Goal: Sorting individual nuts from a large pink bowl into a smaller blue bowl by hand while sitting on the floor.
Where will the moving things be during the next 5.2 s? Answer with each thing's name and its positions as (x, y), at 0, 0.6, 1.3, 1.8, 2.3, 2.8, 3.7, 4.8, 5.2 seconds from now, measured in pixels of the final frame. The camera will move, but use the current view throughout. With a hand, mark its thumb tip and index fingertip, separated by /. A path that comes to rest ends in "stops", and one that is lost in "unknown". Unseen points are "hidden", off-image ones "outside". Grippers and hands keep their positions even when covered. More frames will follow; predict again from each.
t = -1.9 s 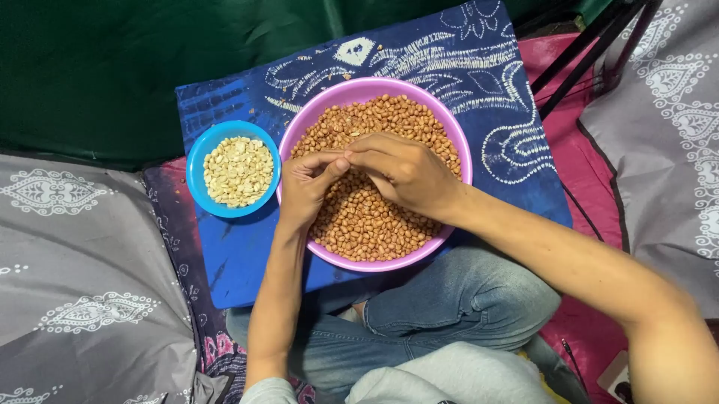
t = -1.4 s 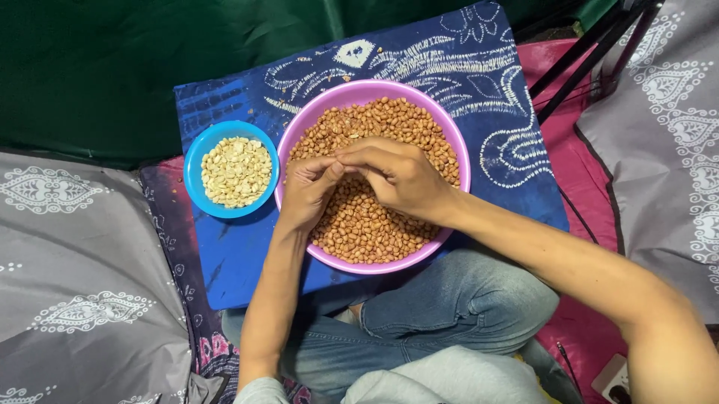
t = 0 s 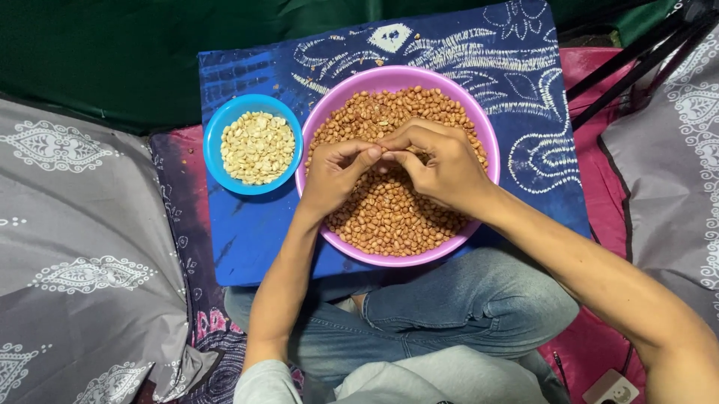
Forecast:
left hand: (383, 148)/(391, 153) (378, 150)/(377, 136) (378, 151)/(372, 139) (380, 153)/(371, 143) (378, 140)/(377, 135) (379, 143)/(378, 143) (383, 146)/(385, 138) (383, 145)/(388, 137) (376, 138)/(380, 128)
right hand: (390, 151)/(385, 152) (389, 145)/(387, 140) (389, 142)/(379, 123) (387, 146)/(389, 117) (381, 144)/(390, 98) (380, 151)/(391, 112) (395, 138)/(391, 144) (396, 148)/(389, 146) (398, 141)/(391, 133)

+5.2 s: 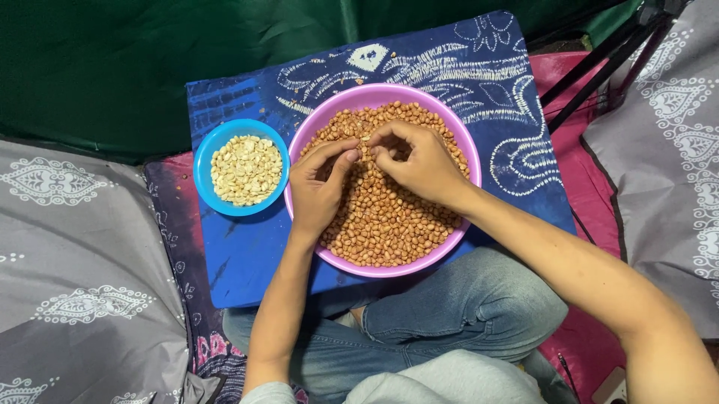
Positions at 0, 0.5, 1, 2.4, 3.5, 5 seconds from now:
left hand: (354, 152)/(358, 142) (356, 154)/(356, 140) (356, 158)/(351, 151) (362, 165)/(356, 164) (357, 158)/(352, 153) (358, 166)/(344, 141)
right hand: (378, 153)/(371, 146) (363, 161)/(360, 133) (362, 157)/(363, 123) (369, 158)/(381, 150) (363, 159)/(362, 140) (358, 163)/(354, 132)

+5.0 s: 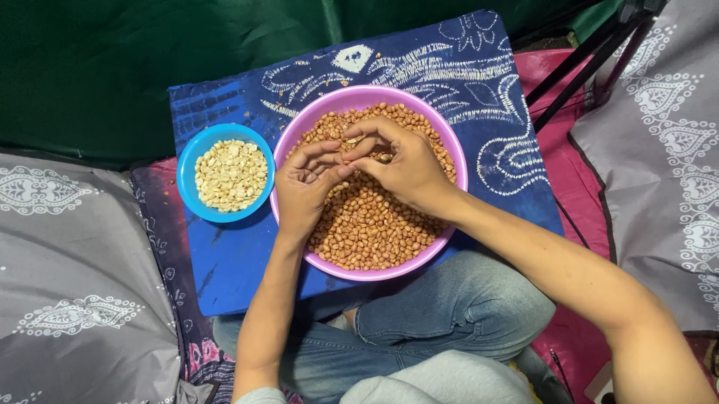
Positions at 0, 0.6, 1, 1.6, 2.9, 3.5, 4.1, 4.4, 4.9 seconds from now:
left hand: (349, 167)/(334, 143) (347, 170)/(341, 158) (343, 162)/(340, 158) (343, 166)/(341, 161) (344, 165)/(346, 161) (347, 163)/(350, 159) (349, 160)/(352, 161) (348, 164)/(351, 162) (347, 161)/(349, 150)
right hand: (348, 165)/(343, 134) (356, 163)/(346, 157) (354, 158)/(339, 132) (352, 165)/(344, 130) (354, 151)/(349, 116) (356, 158)/(355, 109) (360, 158)/(356, 117) (365, 156)/(358, 130) (365, 152)/(353, 136)

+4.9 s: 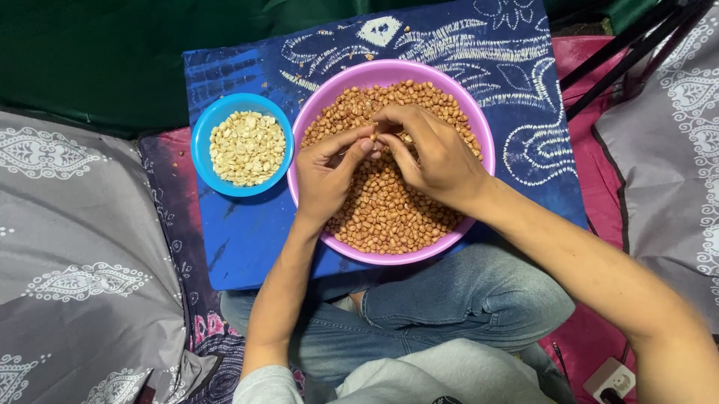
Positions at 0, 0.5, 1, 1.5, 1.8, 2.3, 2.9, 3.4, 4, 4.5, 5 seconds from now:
left hand: (369, 141)/(372, 129) (377, 148)/(370, 138) (379, 150)/(370, 145) (379, 152)/(370, 148) (378, 153)/(366, 144) (371, 149)/(366, 142) (373, 151)/(369, 140) (372, 150)/(368, 141) (373, 151)/(369, 142) (369, 150)/(366, 140) (363, 144)/(358, 132)
right hand: (389, 132)/(378, 114) (393, 134)/(383, 114) (386, 144)/(385, 110) (382, 140)/(375, 103) (382, 139)/(375, 116) (390, 141)/(383, 121) (389, 144)/(376, 132) (397, 143)/(387, 144) (392, 146)/(391, 143) (412, 127)/(396, 123) (398, 142)/(388, 135)

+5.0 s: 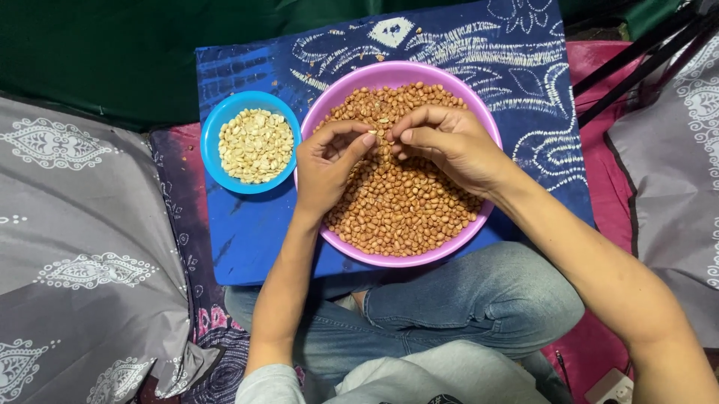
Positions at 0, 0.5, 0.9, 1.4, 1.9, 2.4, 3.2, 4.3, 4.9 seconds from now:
peanut: (372, 134) (381, 135) (386, 135) (384, 139) (384, 137) (384, 140) (384, 132) (385, 140) (385, 143)
left hand: (371, 138)/(367, 127) (377, 137)/(377, 132) (375, 141)/(382, 131) (379, 142)/(384, 140) (373, 140)/(381, 133) (376, 141)/(379, 139) (374, 141)/(378, 141) (376, 148)/(381, 142) (380, 148)/(384, 136)
right hand: (407, 137)/(396, 130) (385, 142)/(387, 126) (393, 140)/(395, 126) (390, 140)/(387, 135) (391, 137)/(387, 132) (393, 139)/(388, 136) (391, 136)/(389, 124) (393, 142)/(389, 140) (396, 145)/(389, 142)

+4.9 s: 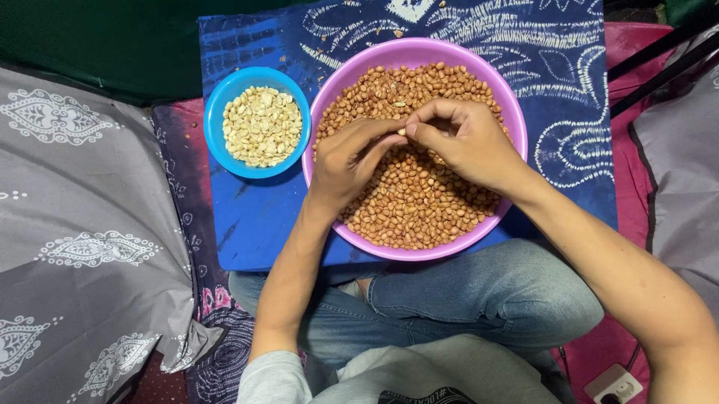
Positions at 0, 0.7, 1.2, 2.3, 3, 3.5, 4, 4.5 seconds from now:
left hand: (397, 136)/(402, 124) (390, 134)/(394, 134) (392, 132)/(394, 131) (397, 135)/(399, 129) (390, 133)/(395, 135) (396, 134)/(398, 131) (390, 130)/(388, 110) (392, 130)/(385, 100)
right hand: (414, 133)/(406, 129) (410, 136)/(408, 135) (416, 127)/(410, 127) (417, 130)/(411, 127) (412, 136)/(411, 132) (406, 138)/(411, 94) (412, 126)/(419, 89) (408, 127)/(409, 87)

